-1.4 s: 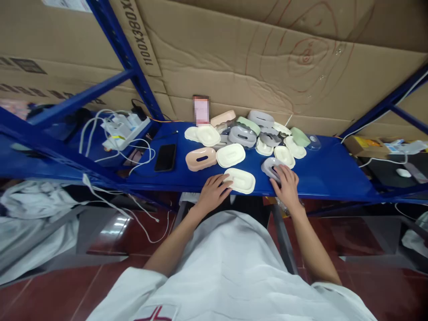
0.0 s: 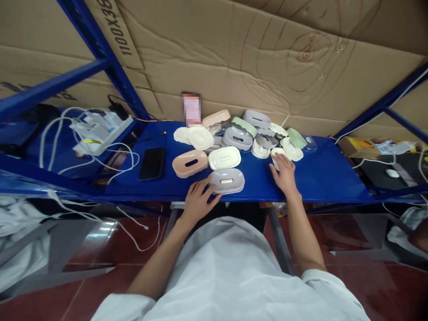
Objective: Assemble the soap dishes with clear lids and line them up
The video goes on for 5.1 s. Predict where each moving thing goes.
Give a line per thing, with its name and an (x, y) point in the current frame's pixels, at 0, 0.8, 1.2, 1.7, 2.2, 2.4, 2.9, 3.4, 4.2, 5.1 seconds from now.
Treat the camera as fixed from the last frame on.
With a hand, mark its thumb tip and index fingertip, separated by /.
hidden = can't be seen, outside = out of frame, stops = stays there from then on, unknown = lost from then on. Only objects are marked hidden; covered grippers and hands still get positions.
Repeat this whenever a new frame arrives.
gray scalloped soap tray: (227, 181) (227, 180) (228, 181) (224, 182) (225, 181) (226, 181) (224, 181) (226, 181) (320, 176) (320, 173)
clear scalloped lid: hidden (255, 165) (258, 172) (224, 179) (225, 178) (226, 177) (225, 178) (226, 178) (320, 173) (321, 171)
cream oval soap dish base: (225, 158) (225, 158) (225, 158) (225, 158) (225, 158) (225, 158) (225, 158) (225, 158) (225, 158) (239, 170)
left hand: (219, 193)/(217, 187) (219, 193)/(217, 188) (219, 193)/(217, 187) (219, 193)/(215, 178) (219, 192)/(214, 177) (219, 192)/(216, 177) (220, 192)/(214, 175) (220, 193)/(215, 176) (194, 182)/(188, 167) (192, 182)/(192, 174)
right hand: (270, 164)/(269, 156) (274, 164)/(273, 156) (259, 183)/(259, 170) (229, 193)/(225, 176) (231, 191)/(226, 175) (232, 193)/(229, 174) (234, 192)/(226, 181) (233, 193)/(230, 175) (313, 182)/(332, 175) (245, 180)/(240, 174)

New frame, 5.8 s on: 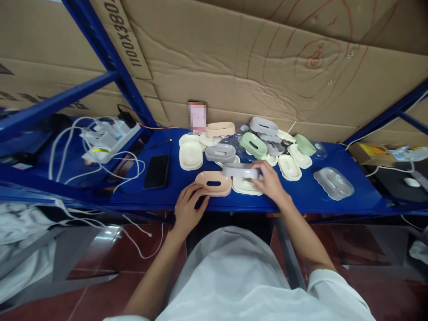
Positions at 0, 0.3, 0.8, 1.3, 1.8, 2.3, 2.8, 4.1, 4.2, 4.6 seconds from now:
peach slotted soap tray: (213, 184) (212, 185) (210, 187) (210, 184) (210, 183) (209, 183) (211, 182) (233, 184) stops
cream oval soap dish base: (247, 185) (247, 185) (247, 185) (247, 185) (247, 185) (247, 185) (243, 178) (234, 194) stops
gray slotted soap tray: (241, 171) (215, 184) (216, 171) (265, 171) (272, 165) stops
left hand: (207, 196)/(209, 190) (208, 197)/(201, 180) (207, 196)/(202, 182) (208, 195)/(206, 190) (207, 196)/(207, 189) (207, 196)/(207, 190) (207, 194)/(208, 189) (228, 197)/(232, 194) stops
right hand: (251, 176)/(250, 170) (223, 198)/(220, 187) (227, 186)/(224, 177) (273, 178)/(272, 170) (244, 159)/(247, 148) (247, 153)/(245, 151) (255, 188)/(254, 179) (251, 165)/(246, 156) (249, 156)/(244, 144) (248, 149)/(245, 142)

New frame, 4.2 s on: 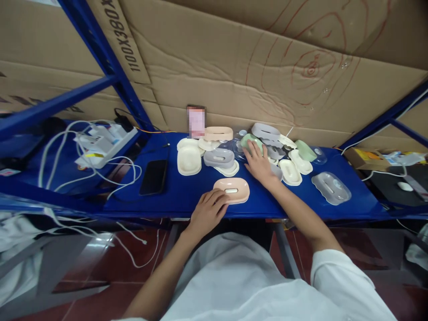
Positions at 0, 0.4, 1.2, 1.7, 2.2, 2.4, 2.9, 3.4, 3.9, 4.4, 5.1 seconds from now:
peach slotted soap tray: (231, 190) (229, 189) (233, 188) (232, 191) (316, 163) (346, 175) (339, 178) stops
clear oval lid: hidden (247, 157) (235, 184) (233, 188) (314, 159) (346, 172) (340, 175) stops
gray slotted soap tray: (276, 172) (276, 172) (276, 172) (276, 172) (276, 172) (276, 172) (276, 172) (253, 180) (227, 190) (230, 192) (225, 196)
cream oval soap dish base: (290, 172) (290, 172) (290, 172) (290, 172) (290, 172) (290, 172) (290, 172) (290, 172) (290, 183) (234, 205) hidden
green oval soap tray: (251, 142) (255, 143) (260, 162) (260, 162) (260, 162) (260, 162) (260, 162) (260, 162) (260, 162) (260, 162) (252, 161)
left hand: (226, 204)/(230, 200) (226, 204)/(230, 200) (224, 203)/(224, 190) (224, 203)/(225, 193) (225, 204)/(227, 191) (226, 204)/(229, 195) (226, 204)/(229, 199) (234, 198)/(240, 184) (221, 204)/(225, 196) (223, 203)/(226, 196) (226, 206)/(229, 200)
right hand: (248, 161)/(243, 149) (247, 155)/(244, 147) (237, 206)/(229, 192) (238, 207)/(231, 194) (310, 174)/(327, 161) (341, 173)/(355, 172) (357, 172)/(350, 175) (244, 200)/(238, 190) (285, 194)/(286, 190) (252, 212)/(242, 207) (244, 171)/(239, 165)

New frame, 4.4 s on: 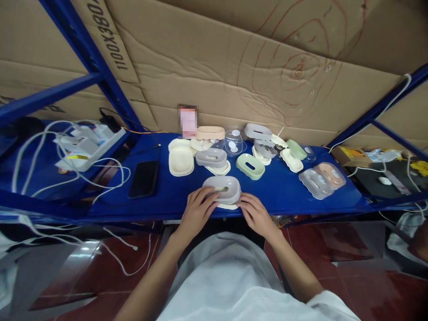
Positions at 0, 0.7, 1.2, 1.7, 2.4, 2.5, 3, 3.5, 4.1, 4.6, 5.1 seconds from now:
gray slotted soap tray: (222, 189) (221, 193) (220, 192) (220, 193) (220, 193) (219, 193) (224, 192) (355, 208) (346, 194) (363, 192) hidden
clear oval lid: (233, 145) (233, 145) (234, 143) (236, 169) (222, 189) (222, 189) (227, 188) (356, 205) (347, 191) (364, 189) hidden
green oval soap tray: (250, 166) (245, 160) (263, 179) stops
left hand: (217, 203)/(220, 195) (220, 205)/(223, 199) (219, 205)/(223, 199) (218, 204)/(219, 186) (218, 204)/(217, 188) (218, 204)/(217, 188) (218, 204)/(215, 183) (217, 202)/(219, 189) (218, 202)/(220, 194) stops
right hand: (245, 210)/(236, 205) (237, 170)/(232, 164) (238, 146)/(236, 147) (252, 170)/(247, 164) (228, 207)/(220, 192) (228, 207)/(220, 191) (233, 207)/(232, 186) (336, 210)/(368, 207) (343, 197)/(361, 193) (353, 192)/(376, 191) unknown

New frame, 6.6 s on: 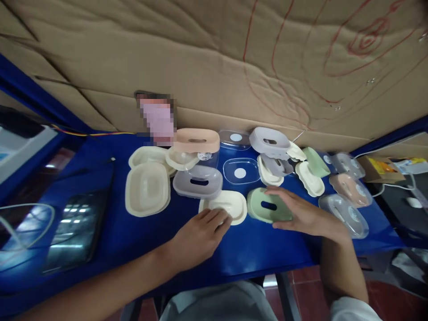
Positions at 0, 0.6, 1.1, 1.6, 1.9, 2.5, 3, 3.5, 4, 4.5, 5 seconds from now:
green oval soap tray: (270, 206) (237, 202) (234, 195) (232, 199) (234, 206) (237, 205) (235, 202) (233, 203) (236, 206) (239, 211) (243, 222)
cream oval soap dish base: (224, 208) (236, 224) hidden hidden hidden hidden hidden hidden hidden hidden hidden
clear oval lid: (241, 171) (241, 171) (241, 171) (241, 171) (241, 171) (239, 189) (236, 196) (235, 196) (237, 199) (240, 203) (244, 212)
green scalloped soap tray: (316, 162) (316, 162) (316, 162) (316, 162) (316, 162) (316, 162) (316, 162) (316, 162) (315, 166) (313, 172) (311, 178)
left hand: (219, 229)/(233, 220) (225, 226)/(235, 214) (225, 219)/(229, 206) (222, 220)/(225, 211) (226, 226)/(223, 217) (228, 219)/(234, 200) (225, 217)/(228, 206) (226, 216)/(231, 204) (226, 219)/(230, 205) (228, 221)/(232, 206) (231, 229)/(235, 211)
right hand: (275, 224)/(266, 192) (246, 218)/(228, 209) (246, 213)/(234, 201) (246, 215)/(235, 202) (257, 186)/(252, 182) (255, 198)/(247, 178) (242, 221)/(230, 202) (241, 221)/(230, 201) (306, 174)/(300, 159) unknown

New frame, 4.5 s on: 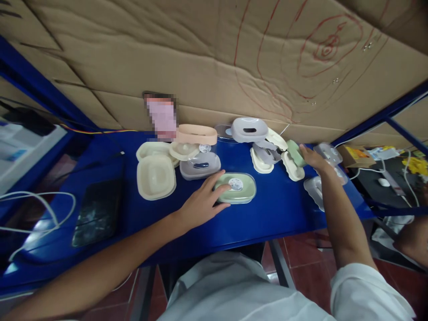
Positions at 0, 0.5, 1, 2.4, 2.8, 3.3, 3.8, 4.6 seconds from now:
green oval soap tray: (235, 188) (239, 191) (321, 139) (309, 149) stops
clear oval lid: (236, 185) (239, 187) (321, 136) (311, 146) stops
gray slotted soap tray: (249, 129) (249, 129) (249, 129) (237, 183) (241, 196) (234, 194) (239, 179) (236, 179)
cream oval soap dish base: (261, 162) (261, 162) (261, 162) (261, 162) (261, 162) (259, 164) (246, 191) hidden
left hand: (227, 202)/(229, 189) (230, 205)/(232, 189) (229, 203)/(236, 191) (229, 192)/(226, 198) (226, 197)/(229, 182) (232, 219)/(229, 203) (226, 203)/(236, 196) (230, 202)/(230, 196)

